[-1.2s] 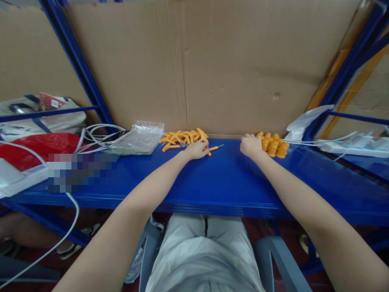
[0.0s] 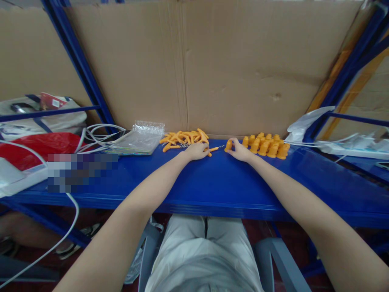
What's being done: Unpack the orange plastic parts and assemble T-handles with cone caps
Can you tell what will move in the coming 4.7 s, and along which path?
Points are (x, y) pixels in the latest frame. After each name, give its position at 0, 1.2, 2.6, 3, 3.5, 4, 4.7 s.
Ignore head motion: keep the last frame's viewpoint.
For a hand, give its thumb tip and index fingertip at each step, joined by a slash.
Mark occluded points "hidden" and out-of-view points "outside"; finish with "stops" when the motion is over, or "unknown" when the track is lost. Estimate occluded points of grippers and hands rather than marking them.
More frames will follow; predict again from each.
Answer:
left hand: (209, 150)/(207, 152) (209, 154)/(206, 154) (208, 149)/(209, 145) stops
right hand: (227, 150)/(226, 140) (236, 150)/(230, 147) (228, 148)/(225, 138) (226, 140)/(229, 146) (228, 147)/(228, 142) (227, 145)/(228, 144) (226, 142)/(230, 148)

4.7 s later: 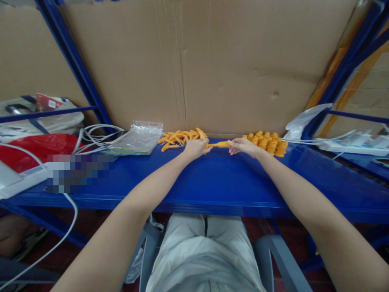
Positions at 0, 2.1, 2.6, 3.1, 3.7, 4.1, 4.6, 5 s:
orange T-handle corkscrew: (211, 146) (242, 112) (247, 120) (249, 123) stops
orange cone cap: (223, 144) (238, 126) (243, 131) (245, 133) stops
orange cone cap: (243, 141) (243, 141) (243, 141) (243, 141) (243, 141) (239, 146) (235, 146) (232, 146)
left hand: (210, 148)/(206, 143) (206, 145)/(212, 135) (206, 146)/(211, 137) (206, 147)/(211, 138) (204, 147)/(208, 140) (202, 148)/(204, 144) (199, 145)/(201, 143) (202, 144)/(206, 145)
right hand: (224, 141)/(228, 147) (234, 125)/(233, 123) (243, 130)/(240, 127) (244, 131)/(240, 129) (241, 131)/(241, 134) (237, 143)/(235, 145) (233, 146)/(228, 146) (228, 148)/(225, 138)

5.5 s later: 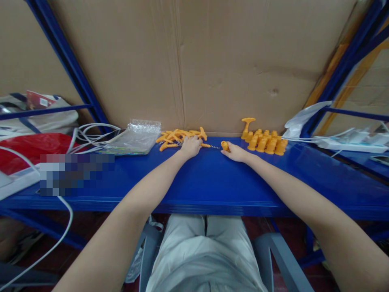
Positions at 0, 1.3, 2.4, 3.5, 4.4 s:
orange T-handle corkscrew: (204, 145) (212, 145) stops
left hand: (200, 144)/(202, 143) (209, 146)/(209, 147) stops
right hand: (222, 151)/(221, 145) (228, 147)/(220, 138) (222, 139)/(227, 150) (225, 145)/(224, 143) (223, 134)/(227, 148)

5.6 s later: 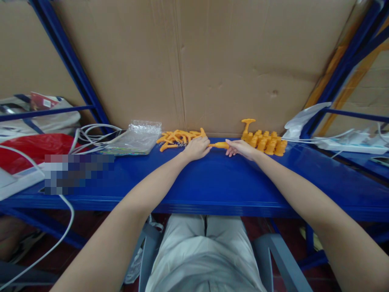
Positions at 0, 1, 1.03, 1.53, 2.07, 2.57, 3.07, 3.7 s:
orange T-handle corkscrew: (211, 145) (211, 147) (211, 146) (213, 144) (228, 127) (237, 122) (240, 122) (243, 122)
orange cone cap: (222, 145) (222, 147) (222, 147) (217, 146) (229, 140) (235, 137) (236, 136) (238, 135)
left hand: (210, 146)/(207, 146) (210, 147)/(207, 146) (210, 147)/(207, 146) (211, 147)/(215, 143) (206, 144)/(212, 133) (204, 145)/(211, 137) stops
right hand: (222, 139)/(226, 149) (219, 146)/(220, 141) (218, 149)/(219, 140) (216, 154)/(210, 150) (225, 142)/(223, 136) (233, 131)/(231, 134) unknown

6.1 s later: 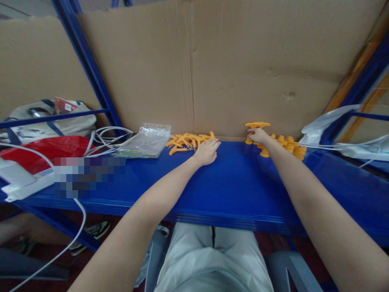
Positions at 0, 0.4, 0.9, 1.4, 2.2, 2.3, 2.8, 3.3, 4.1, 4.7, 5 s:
orange T-handle corkscrew: (211, 135) (211, 135) (211, 135) (211, 135) (211, 135) (211, 135) (211, 135) (216, 142) (219, 145) (218, 148) (219, 140)
orange cone cap: hidden hidden hidden hidden hidden hidden hidden (253, 151) (239, 150) (234, 151) (233, 152)
left hand: (214, 151)/(220, 143) (214, 151)/(221, 144) (214, 151)/(220, 144) (214, 151)/(220, 144) (211, 150)/(213, 145) (209, 150)/(211, 147) (210, 150)/(211, 150) (210, 148)/(211, 147) (215, 152)/(220, 155) (210, 149)/(214, 148) (212, 144)/(214, 142)
right hand: (248, 136)/(244, 131) (249, 137)/(245, 133) (249, 136)/(244, 133) (249, 136)/(244, 135) (259, 139)/(257, 139) (261, 143)/(258, 140) (258, 149)/(255, 147) (252, 150)/(249, 148) (234, 153)/(231, 144) (230, 156)/(228, 151) (230, 157)/(229, 154)

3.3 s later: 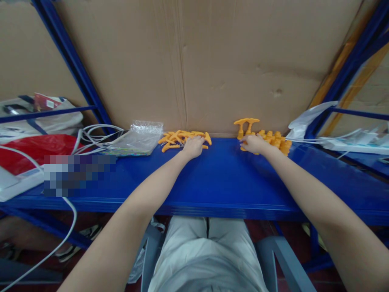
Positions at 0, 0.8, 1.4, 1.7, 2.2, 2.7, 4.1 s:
orange T-handle corkscrew: (207, 138) (210, 141) (210, 143) (211, 136) (205, 131) (208, 140) (216, 145)
orange cone cap: (244, 146) (230, 146) (226, 146) stops
left hand: (202, 144)/(203, 143) (207, 148)/(212, 151) (202, 145)/(206, 144) (204, 140)/(206, 138) (207, 132)/(206, 136) (209, 143)/(206, 132) (213, 145)/(217, 145)
right hand: (242, 145)/(240, 143) (225, 149)/(222, 140) (222, 152)/(220, 146) (222, 152)/(221, 150) (221, 152)/(221, 150) (221, 152)/(222, 151) (228, 149)/(226, 146)

